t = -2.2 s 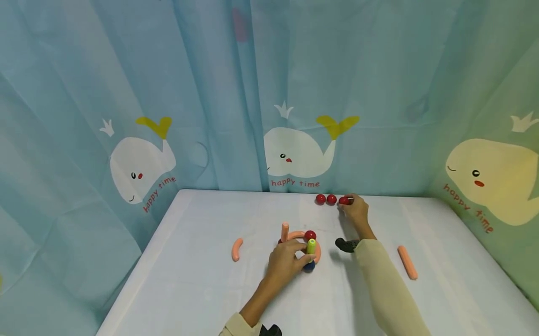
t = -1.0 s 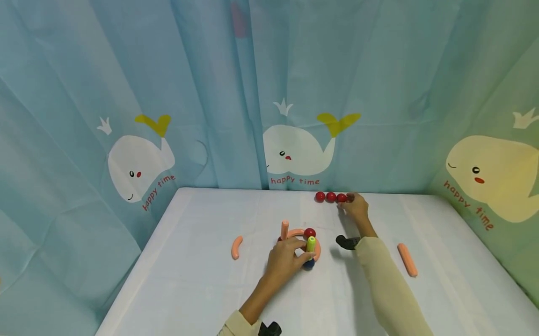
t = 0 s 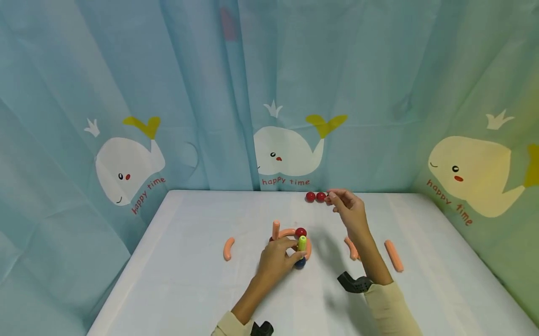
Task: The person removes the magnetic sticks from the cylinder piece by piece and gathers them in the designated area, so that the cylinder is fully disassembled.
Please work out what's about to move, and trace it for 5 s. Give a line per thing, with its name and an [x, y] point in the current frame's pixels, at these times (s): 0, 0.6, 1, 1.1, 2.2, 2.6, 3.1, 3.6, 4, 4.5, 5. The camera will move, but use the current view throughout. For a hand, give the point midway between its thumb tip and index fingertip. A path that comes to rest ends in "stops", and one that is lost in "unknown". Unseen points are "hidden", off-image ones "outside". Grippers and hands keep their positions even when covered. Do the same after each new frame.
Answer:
straight lime green magnetic stick: [302, 245] [302, 247] [302, 248] [302, 248] [312, 247] [312, 247] [316, 244] [318, 241] [339, 234] [393, 239] [406, 255]
left hand: [315, 251] [315, 251] [315, 254] [314, 256] [311, 262] stops
right hand: [339, 194] [313, 238] [310, 243] [310, 244] [316, 253] [316, 253] [320, 248] [324, 242] [346, 232] [402, 235] [417, 250]

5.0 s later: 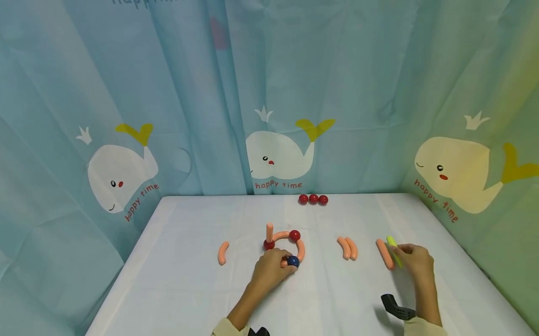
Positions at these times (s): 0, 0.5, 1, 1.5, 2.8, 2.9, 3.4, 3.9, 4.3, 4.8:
straight peach magnetic stick: [269, 233] [269, 233] [269, 233] [269, 233] [270, 233] [270, 233] [273, 233] [281, 231] stops
left hand: [304, 263] [304, 263] [304, 263] [304, 261] [276, 243] stops
right hand: [407, 247] [403, 250] [404, 249] [407, 237] [282, 229] [279, 231] [281, 235] [287, 235] stops

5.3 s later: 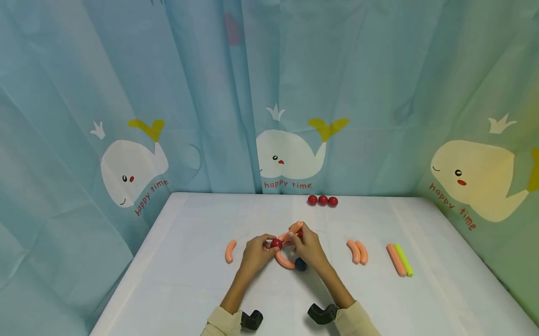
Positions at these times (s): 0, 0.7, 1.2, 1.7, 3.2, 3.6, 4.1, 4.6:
straight peach magnetic stick: [293, 230] [295, 229] [313, 232] [361, 229] [410, 257] stops
right hand: [300, 233] [304, 229] [322, 229] [370, 224] [423, 256] [423, 254] [423, 255] [425, 244]

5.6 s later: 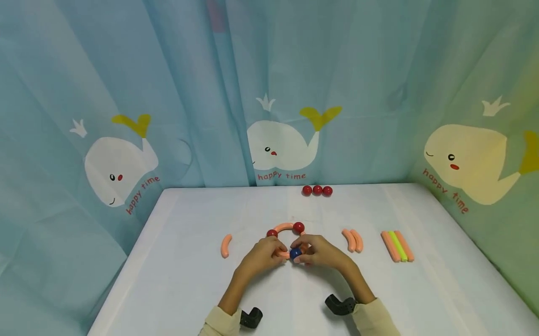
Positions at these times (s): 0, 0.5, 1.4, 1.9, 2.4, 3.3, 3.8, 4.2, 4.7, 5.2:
red magnetic ball: [272, 234] [272, 234] [272, 234] [272, 234] [272, 234] [273, 237] [277, 235] [286, 236] stops
magnetic assembly of curved peach sticks and balls: [290, 241] [290, 241] [290, 241] [291, 241] [291, 242] [292, 243] [294, 246] [297, 254] stops
left hand: [296, 256] [297, 256] [298, 257] [296, 257] [294, 256] [279, 250] [282, 250] [284, 247] [287, 245] [290, 243]
right hand: [304, 255] [303, 256] [303, 257] [304, 257] [305, 257] [304, 226] [312, 232] [320, 242] [319, 246] [298, 238]

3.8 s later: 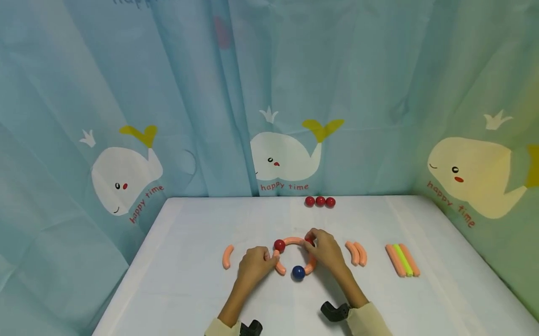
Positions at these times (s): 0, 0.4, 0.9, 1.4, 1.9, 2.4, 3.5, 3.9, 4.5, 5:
curved peach magnetic stick: [278, 264] [278, 261] [278, 258] [278, 255] [279, 253] [279, 254] [237, 245] [218, 250] [218, 255] [220, 256]
red magnetic ball: [279, 245] [288, 247] [292, 248] [292, 247] [293, 247] [297, 245] stops
magnetic assembly of curved peach sticks and balls: [296, 257] [299, 265] [299, 269] [300, 269] stops
left hand: [284, 260] [286, 258] [289, 255] [293, 254] [293, 254] [293, 255] [255, 239] [233, 242] stops
right hand: [314, 243] [322, 253] [322, 257] [300, 248] [299, 248] [303, 245] stops

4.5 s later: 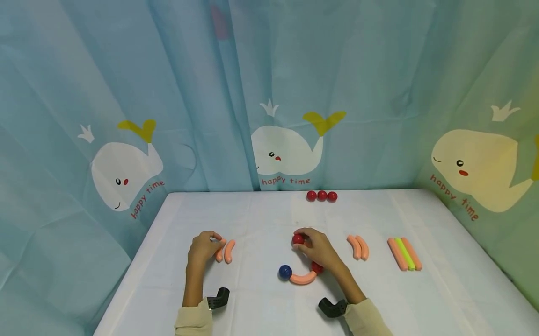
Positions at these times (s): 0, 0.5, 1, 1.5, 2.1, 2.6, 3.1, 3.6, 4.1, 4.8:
red magnetic ball: [298, 240] [298, 240] [298, 240] [298, 241] [297, 242] [287, 250] stops
left hand: [233, 241] [235, 242] [235, 236] [273, 236] [291, 252] [296, 250] stops
right hand: [305, 240] [305, 240] [306, 240] [308, 240] [314, 245] [304, 249] stops

